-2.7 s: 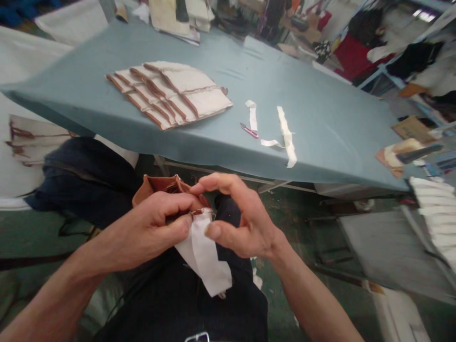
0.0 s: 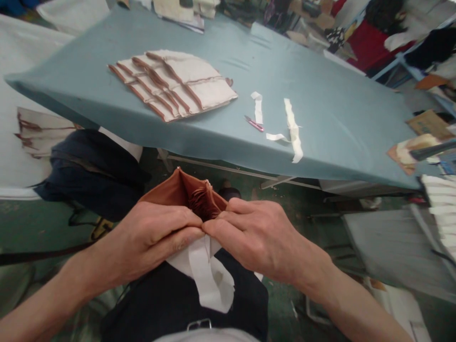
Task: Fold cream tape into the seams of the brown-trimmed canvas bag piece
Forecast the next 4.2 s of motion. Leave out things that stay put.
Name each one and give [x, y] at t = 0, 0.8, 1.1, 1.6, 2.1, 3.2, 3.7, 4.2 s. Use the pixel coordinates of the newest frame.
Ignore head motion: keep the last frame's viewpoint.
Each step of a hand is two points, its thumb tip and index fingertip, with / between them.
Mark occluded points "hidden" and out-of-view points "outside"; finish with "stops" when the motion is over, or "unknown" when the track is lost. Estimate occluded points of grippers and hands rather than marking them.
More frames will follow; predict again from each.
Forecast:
brown-trimmed canvas bag piece: [196, 233] [211, 221] [208, 222] [204, 227] [204, 239] [220, 222] [216, 221] [205, 233]
left hand: [196, 230]/[197, 242] [211, 207]/[186, 224] [174, 188]/[186, 226] [204, 234]/[191, 254] [183, 248]/[156, 269] [229, 193]/[219, 205] [223, 187]/[218, 203] [218, 188]/[204, 203]
right hand: [213, 225]/[217, 240] [213, 219]/[215, 221] [211, 219]/[216, 222] [222, 230]/[223, 235] [220, 229]/[222, 211] [224, 197]/[235, 201] [222, 187]/[232, 193] [213, 193]/[224, 197]

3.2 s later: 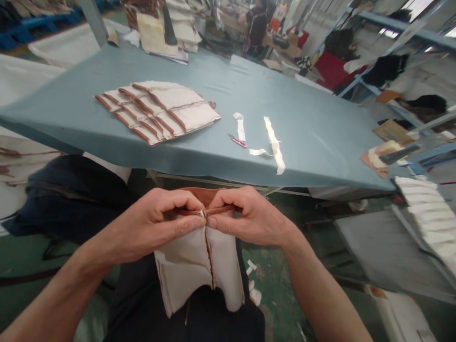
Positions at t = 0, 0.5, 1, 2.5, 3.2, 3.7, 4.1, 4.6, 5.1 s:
brown-trimmed canvas bag piece: [199, 249] [194, 249] [182, 264] [177, 275] [168, 266] [163, 270] [167, 268] [173, 267] [185, 260]
left hand: [207, 218]/[200, 230] [200, 212]/[198, 228] [195, 215]/[183, 230] [172, 220]/[169, 233] [181, 224]/[167, 233] [177, 231]/[166, 237] [171, 220]/[167, 229] [178, 217]/[173, 226] [182, 209]/[184, 216]
right hand: [202, 222]/[216, 225] [199, 213]/[212, 217] [191, 219]/[203, 222] [193, 221]/[192, 221] [189, 210]/[191, 225] [195, 213]/[191, 223] [193, 211]/[190, 218] [190, 217]/[191, 220] [194, 214]/[200, 218]

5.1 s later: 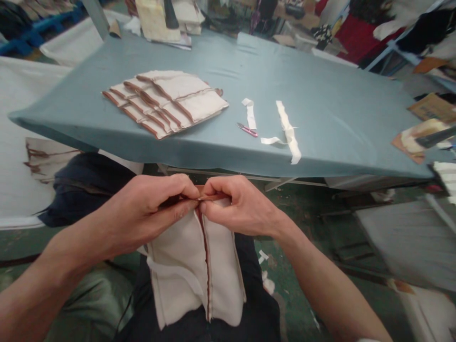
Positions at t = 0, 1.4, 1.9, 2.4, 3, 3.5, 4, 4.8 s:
brown-trimmed canvas bag piece: [198, 255] [198, 255] [191, 258] [190, 255] [184, 265] [180, 275] [184, 266] [173, 257]
left hand: [192, 204]/[195, 210] [176, 214]/[200, 217] [172, 225]/[186, 225] unknown
right hand: [205, 208]/[211, 212] [194, 210]/[200, 216] [201, 226]/[201, 230] [209, 226]/[212, 232] [203, 230]/[211, 234] [204, 237]/[212, 247] [186, 241]/[212, 235] [189, 205]/[209, 208]

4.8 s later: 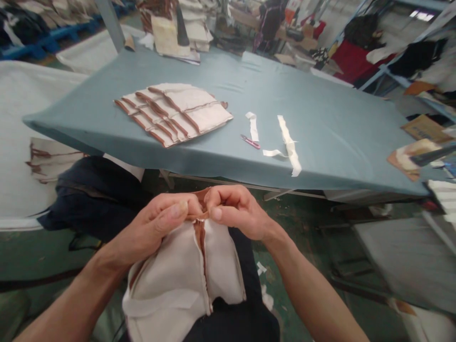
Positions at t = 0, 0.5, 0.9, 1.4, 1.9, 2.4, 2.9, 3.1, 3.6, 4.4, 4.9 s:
brown-trimmed canvas bag piece: [185, 268] [179, 271] [181, 267] [179, 274] [210, 272] [199, 271] [201, 270] [201, 273] [204, 274] [202, 268] [201, 268]
left hand: [195, 208]/[184, 232] [200, 216]/[181, 239] [195, 224]/[174, 242] [177, 212]/[158, 237] [207, 219]/[201, 242] [201, 222]/[192, 247] [199, 218]/[180, 246] [200, 224]/[178, 249] [194, 227]/[195, 240] [196, 224]/[195, 237] [190, 222]/[186, 234]
right hand: [202, 217]/[217, 219] [192, 230]/[214, 224] [200, 222]/[215, 224] [220, 228]/[232, 224] [199, 258]/[225, 237] [194, 251]/[215, 237] [203, 231]/[212, 233] [204, 231]/[212, 236] [208, 229]/[209, 236] [203, 225]/[207, 224] [204, 223]/[207, 224]

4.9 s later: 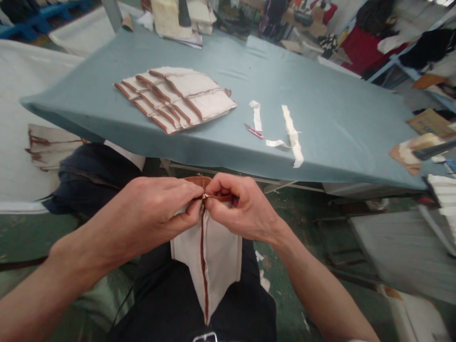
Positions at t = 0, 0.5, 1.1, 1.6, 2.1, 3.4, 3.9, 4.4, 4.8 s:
brown-trimmed canvas bag piece: [206, 245] [202, 248] [211, 250] [214, 233] [196, 216] [209, 224] [204, 203] [199, 186] [199, 186]
pink thread snips: [254, 131] [254, 131] [254, 131] [254, 131] [254, 131] [254, 131] [254, 128] [250, 128] [246, 142]
left hand: [196, 203]/[191, 215] [194, 204]/[192, 218] [210, 212]/[193, 226] [211, 197]/[193, 215] [210, 194]/[210, 208] [210, 194]/[206, 201] unknown
right hand: [209, 204]/[211, 205] [199, 206]/[215, 211] [206, 205]/[226, 218] [210, 180]/[217, 188] [209, 201]/[216, 204] [212, 208]/[213, 210] [256, 129]/[256, 128] [252, 129]/[253, 132] [242, 150]/[243, 156]

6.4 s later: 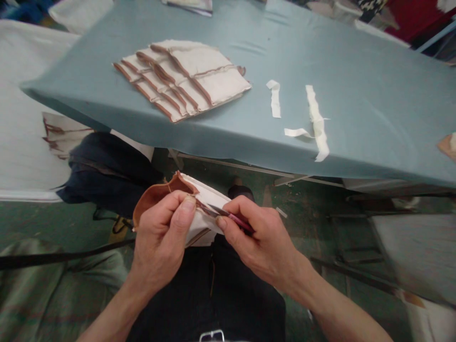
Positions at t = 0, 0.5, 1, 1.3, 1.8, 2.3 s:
brown-trimmed canvas bag piece: [189, 209] [193, 215] [187, 215] [190, 218] [210, 222] [206, 220]
pink thread snips: [229, 217] [226, 227] [217, 232] [213, 232] [253, 208] [258, 227]
left hand: [198, 201]/[201, 219] [198, 204]/[202, 227] [195, 209]/[200, 230] [197, 209]/[203, 230] [211, 212]/[215, 234] [213, 214]/[218, 235]
right hand: [221, 217]/[223, 229] [217, 223]/[221, 237] [211, 224]/[213, 236] [211, 223]/[211, 234] [241, 205]/[244, 217] [222, 224]/[230, 232]

